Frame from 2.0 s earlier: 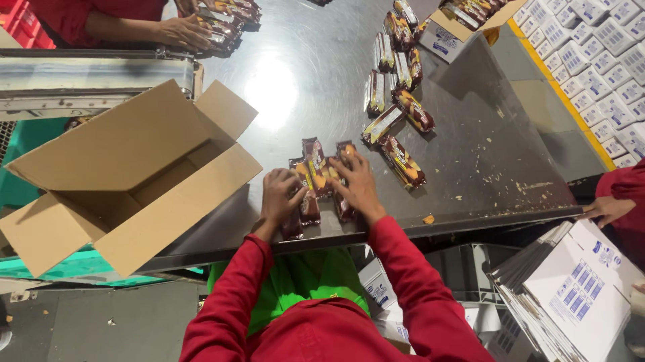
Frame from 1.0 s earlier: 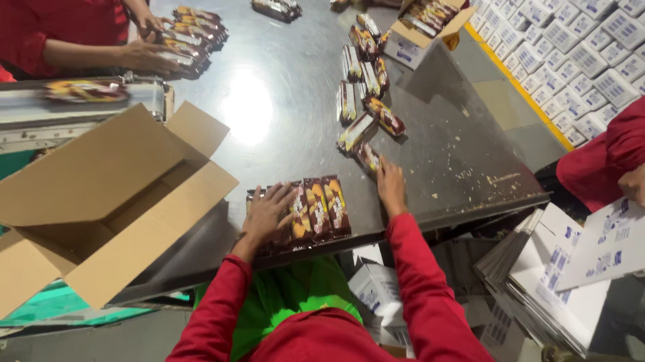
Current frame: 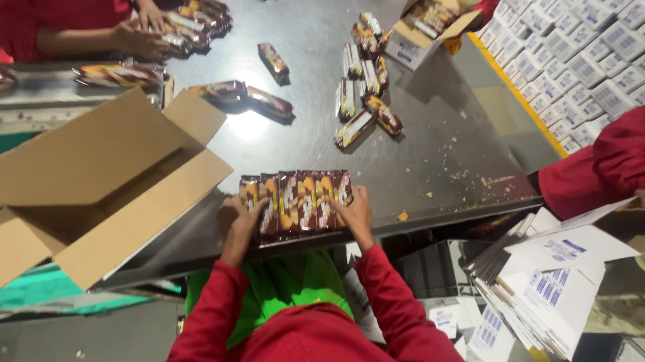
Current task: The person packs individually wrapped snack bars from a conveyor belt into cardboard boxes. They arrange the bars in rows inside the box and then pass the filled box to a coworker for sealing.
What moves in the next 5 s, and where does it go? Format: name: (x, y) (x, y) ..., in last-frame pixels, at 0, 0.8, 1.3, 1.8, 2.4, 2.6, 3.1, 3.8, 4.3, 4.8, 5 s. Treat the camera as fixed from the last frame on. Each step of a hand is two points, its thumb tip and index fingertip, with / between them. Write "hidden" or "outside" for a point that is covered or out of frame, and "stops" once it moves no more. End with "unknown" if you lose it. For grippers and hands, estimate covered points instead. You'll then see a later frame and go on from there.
open cardboard box: (99, 193) (99, 193) (99, 193) (87, 196) (116, 209) stops
row of wrapped snack bars: (296, 204) (97, 163) (101, 179) (97, 188) (124, 204) (122, 204) (134, 210) stops
brown and white wrapped snack bar: (354, 129) (354, 129) (354, 129) (354, 129) (354, 129) (354, 129) (347, 129) (325, 147) (300, 189) (271, 181) (270, 180)
brown wrapped snack bar: (384, 115) (384, 115) (384, 115) (384, 115) (384, 115) (384, 115) (384, 115) (338, 106) (306, 148) (289, 198) (288, 198)
left hand: (268, 204)/(245, 203) (61, 208)/outside (69, 216)/(5, 235) (45, 210)/outside (114, 234)/(96, 199) (114, 224)/(101, 200) (308, 240)/(310, 200) (285, 178)/(267, 157) (299, 192)/(295, 162) (288, 196)/(280, 170) (287, 195)/(280, 170)
right hand: (329, 201)/(347, 188) (164, 136)/(196, 84) (156, 155)/(170, 107) (155, 136)/(148, 106) (166, 194)/(146, 180) (151, 195)/(139, 174) (327, 140)/(343, 128) (323, 117)/(343, 105) (301, 165)/(313, 151) (294, 160)/(299, 152) (262, 116)/(263, 82)

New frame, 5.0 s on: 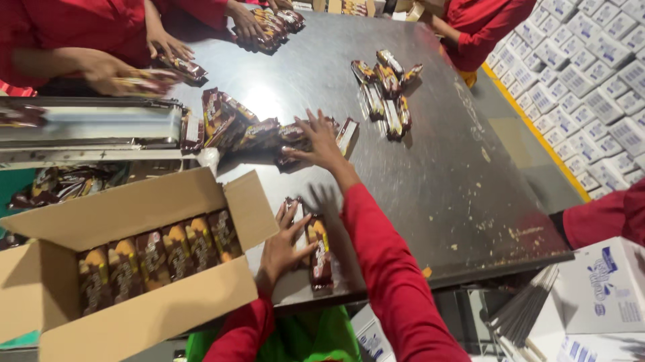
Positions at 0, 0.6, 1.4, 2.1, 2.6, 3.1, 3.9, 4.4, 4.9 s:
open cardboard box: (141, 263) (141, 263) (141, 263) (141, 263) (141, 263) (141, 263) (141, 263) (141, 263) (137, 240)
row of wrapped snack bars: hidden hidden (325, 244) (333, 245) (329, 257) (321, 257) (375, 242) (133, 248) (139, 231)
brown and white wrapped snack bar: (295, 223) (295, 229) (287, 230) (284, 234) (277, 255) (270, 262) hidden hidden hidden
brown wrapped snack bar: (319, 251) (320, 250) (316, 254) (304, 248) (299, 260) (293, 262) hidden hidden hidden
left hand: (316, 245)/(309, 216) (317, 246)/(308, 219) (314, 248)/(296, 220) (309, 243)/(292, 216) (326, 272)/(318, 246) (296, 287)/(275, 271) (315, 258)/(274, 244) (90, 275)/(1, 276) (64, 254)/(14, 240)
right hand: (292, 156)/(295, 122) (324, 158)/(333, 139) (431, 227)/(449, 218) (380, 245)/(388, 235) (335, 245)/(341, 222) (374, 227)/(385, 213) (403, 254)/(457, 241) (200, 235)/(245, 197) (197, 188)/(209, 161)

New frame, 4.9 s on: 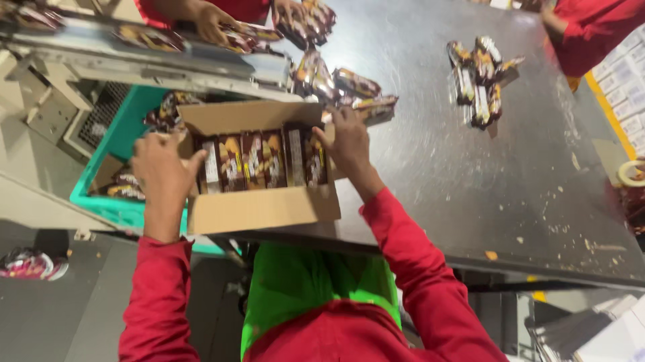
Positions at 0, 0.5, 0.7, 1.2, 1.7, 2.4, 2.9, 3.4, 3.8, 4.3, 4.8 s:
open cardboard box: (260, 164) (250, 186) stops
row of wrapped snack bars: (260, 159) (259, 172) (258, 177) (256, 186) stops
row of wrapped snack bars: hidden hidden hidden (343, 106) (347, 110) (399, 204) (405, 222) (390, 220) (387, 218) (397, 229) (389, 225)
left hand: (209, 160)/(183, 139) (256, 199)/(243, 172) (271, 180)/(265, 157) (367, 204)/(358, 186) (357, 193)/(341, 180) (369, 199)/(358, 175) (367, 218)/(364, 195) (365, 215)/(356, 194) (372, 222)/(359, 194) (369, 207)/(361, 180) (385, 217)/(383, 188)
right hand: (310, 137)/(325, 117) (284, 183)/(278, 158) (288, 168)/(283, 152) (357, 130)/(370, 108) (320, 116)/(328, 99) (373, 195)/(397, 186) (393, 221)/(415, 209) (361, 238)/(382, 215) (365, 194)/(378, 174) (378, 214)/(395, 197) (390, 224)/(406, 206)

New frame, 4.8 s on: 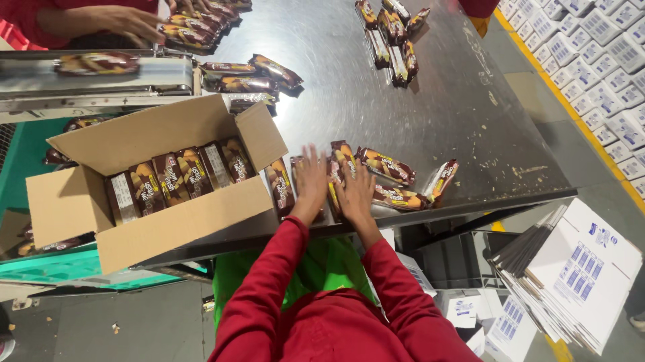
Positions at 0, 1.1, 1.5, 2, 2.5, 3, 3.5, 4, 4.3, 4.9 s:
open cardboard box: (167, 181) (167, 181) (167, 181) (167, 181) (167, 181) (167, 181) (177, 163) (159, 182) stops
row of wrapped snack bars: (333, 183) (335, 192) (329, 194) (332, 190) (314, 153) (172, 146) (180, 157) (171, 179) (161, 177) (161, 183)
brown and white wrapped snack bar: (439, 182) (439, 182) (439, 182) (439, 182) (439, 182) (439, 182) (439, 182) (439, 182) (439, 182) (430, 170)
left hand: (329, 177)/(319, 150) (334, 200)/(315, 167) (306, 214)/(283, 189) (311, 198)/(273, 185) (264, 181)/(201, 171) (141, 176)/(68, 170) (117, 176)/(84, 165) (175, 190)/(145, 156) (173, 189)/(140, 158) (330, 239)/(333, 201)
right hand: (333, 182)/(344, 161) (367, 188)/(388, 180) (380, 190)/(400, 174) (366, 191)/(385, 177) (366, 165)/(416, 146) (210, 144)/(242, 108) (215, 122)/(233, 107) (197, 176)/(209, 152) (193, 173)/(201, 149) (415, 167)/(443, 155)

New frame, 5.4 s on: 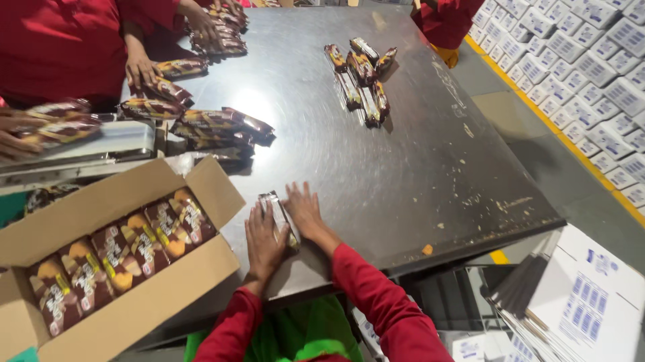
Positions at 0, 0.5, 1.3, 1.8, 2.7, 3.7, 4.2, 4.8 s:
row of wrapped snack bars: (358, 82) (358, 82) (358, 79) (357, 83) (342, 176) (313, 254) (320, 247) (303, 254)
brown and white wrapped snack bar: (279, 219) (322, 162) (338, 134) (338, 134) (339, 202) (254, 270) (270, 262) (255, 264)
left hand: (288, 226)/(268, 202) (325, 173)/(305, 155) (345, 151)/(326, 130) (345, 152)/(327, 131) (337, 193)/(328, 175) (308, 269)/(290, 242) (325, 270)/(307, 241) (310, 266)/(291, 238)
right hand: (286, 203)/(291, 183) (385, 133)/(409, 134) (368, 56)/(388, 47) (349, 75)/(361, 63) (332, 165)/(340, 148) (325, 258)/(334, 229) (334, 249)/(345, 228) (340, 184)/(359, 160)

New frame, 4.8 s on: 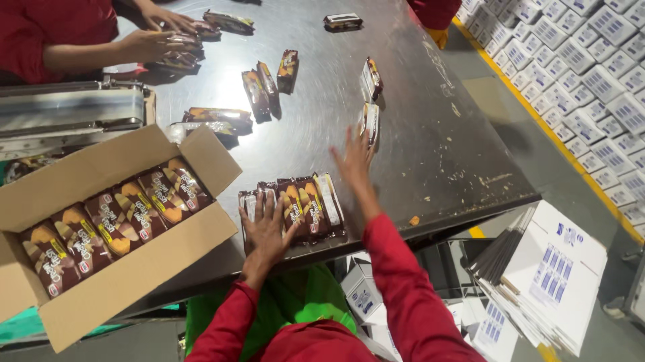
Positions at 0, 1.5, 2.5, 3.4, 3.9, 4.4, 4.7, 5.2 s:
open cardboard box: (111, 229) (111, 229) (142, 192) (198, 213) (326, 186) (432, 156) (429, 135) (388, 35)
row of wrapped snack bars: (292, 211) (342, 191) (117, 190) (182, 212) (317, 181) (432, 150) (434, 128) (385, 24)
left hand: (298, 221)/(281, 195) (298, 206)/(265, 181) (59, 208)/(22, 195) (63, 190)/(49, 184) (246, 186)/(251, 176) (352, 186)/(343, 166) (344, 174)/(332, 151) (347, 159)/(335, 135)
right hand: (330, 149)/(348, 127) (363, 201)/(398, 184) (174, 143)/(182, 131) (208, 197)/(225, 182) (350, 255)/(388, 231) (449, 198)/(457, 199) (459, 163)/(455, 159) (390, 84)/(384, 78)

